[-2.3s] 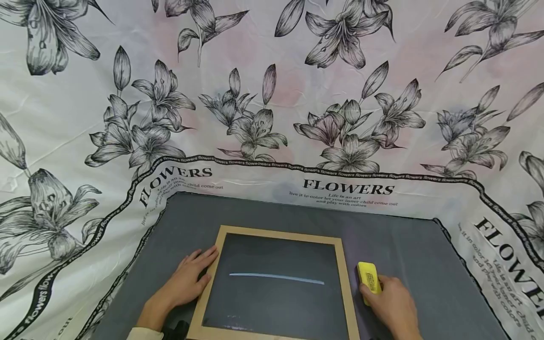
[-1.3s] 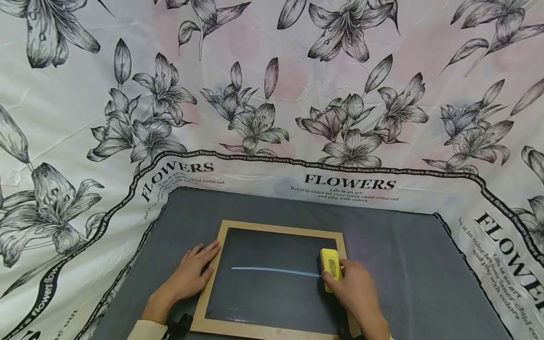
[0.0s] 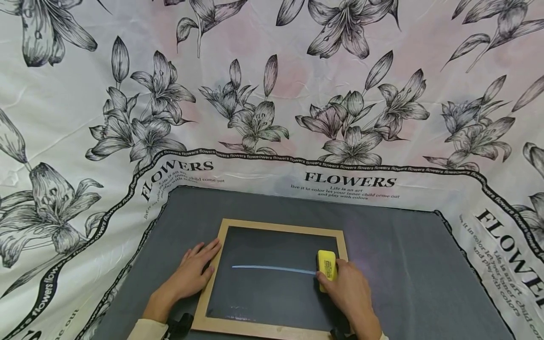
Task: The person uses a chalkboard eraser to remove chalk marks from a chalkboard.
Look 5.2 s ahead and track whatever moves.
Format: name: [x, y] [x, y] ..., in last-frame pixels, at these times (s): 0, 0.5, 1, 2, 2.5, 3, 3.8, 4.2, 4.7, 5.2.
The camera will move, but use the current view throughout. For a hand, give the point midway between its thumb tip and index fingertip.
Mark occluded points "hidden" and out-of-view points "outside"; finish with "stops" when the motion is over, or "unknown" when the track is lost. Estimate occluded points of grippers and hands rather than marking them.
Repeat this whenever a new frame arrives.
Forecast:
yellow chalkboard eraser: [326, 269] [320, 269] [314, 269] [303, 268] [298, 268] [293, 268] [281, 267] [277, 267] [272, 267] [268, 267]
right hand: [331, 267] [324, 266] [319, 266] [307, 266] [301, 266] [296, 266] [284, 266] [281, 266] [275, 266] [271, 266]

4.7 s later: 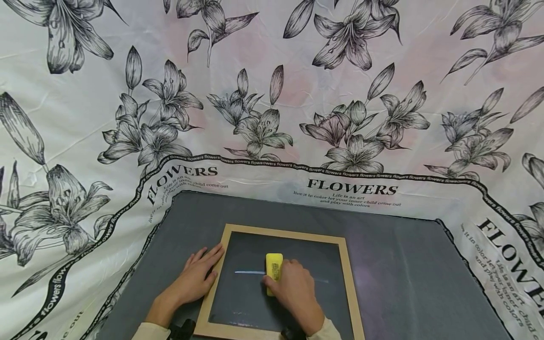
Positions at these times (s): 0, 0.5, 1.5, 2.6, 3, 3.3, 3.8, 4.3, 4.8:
yellow chalkboard eraser: [275, 272] [271, 272] [263, 271] [251, 270] [246, 271] stops
right hand: [278, 272] [274, 271] [266, 271] [255, 270] [251, 270] stops

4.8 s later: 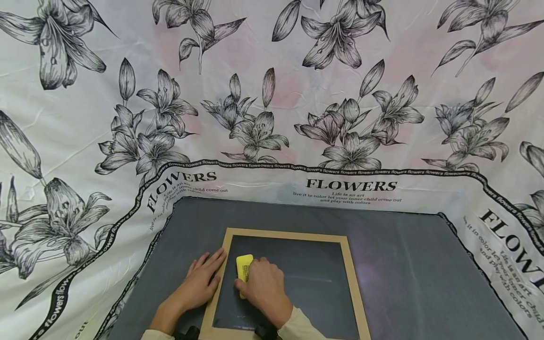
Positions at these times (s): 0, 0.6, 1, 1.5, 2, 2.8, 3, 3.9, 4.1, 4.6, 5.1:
yellow chalkboard eraser: [246, 274] [250, 274] [253, 274] [256, 273] [261, 274] [269, 274] [270, 274] [278, 274] [281, 274] [289, 274] [295, 273]
right hand: [250, 274] [254, 275] [257, 274] [261, 274] [265, 274] [272, 275] [273, 274] [282, 275] [284, 275] [291, 274] [298, 273]

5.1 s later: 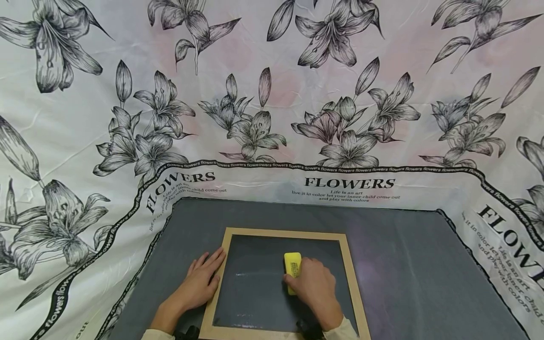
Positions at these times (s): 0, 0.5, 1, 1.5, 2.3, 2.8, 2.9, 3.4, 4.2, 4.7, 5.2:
yellow chalkboard eraser: [294, 271] [299, 271] [306, 271] [313, 271] [321, 271] [322, 271] [322, 271] [321, 270] [313, 271] [308, 271] [305, 271]
right hand: [297, 271] [303, 271] [308, 271] [315, 272] [324, 270] [325, 270] [325, 270] [323, 270] [316, 270] [311, 271] [308, 272]

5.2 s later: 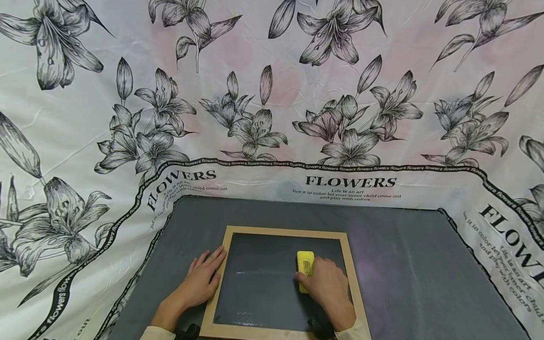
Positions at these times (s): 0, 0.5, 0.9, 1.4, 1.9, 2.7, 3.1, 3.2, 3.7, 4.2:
yellow chalkboard eraser: [306, 270] [303, 271] [301, 270] [296, 270] [291, 271] [285, 271] [283, 272] [282, 272] [279, 271] [276, 271]
right hand: [309, 271] [306, 271] [303, 270] [299, 272] [294, 272] [287, 273] [285, 273] [284, 273] [282, 273] [278, 273]

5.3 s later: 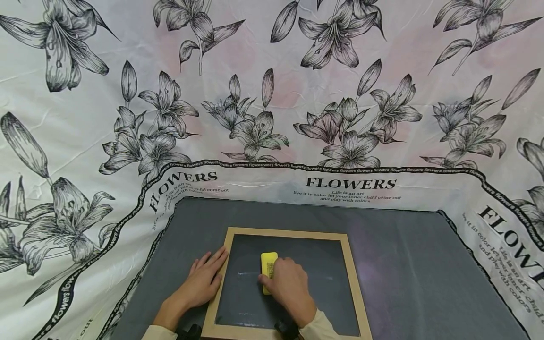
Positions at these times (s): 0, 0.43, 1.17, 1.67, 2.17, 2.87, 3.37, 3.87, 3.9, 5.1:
yellow chalkboard eraser: [269, 271] [268, 271] [261, 270] [252, 270] [248, 270] [243, 271] [244, 271] [248, 271] [248, 271] [258, 271]
right hand: [272, 273] [270, 273] [263, 271] [256, 272] [251, 273] [246, 272] [247, 272] [251, 275] [251, 275] [263, 271]

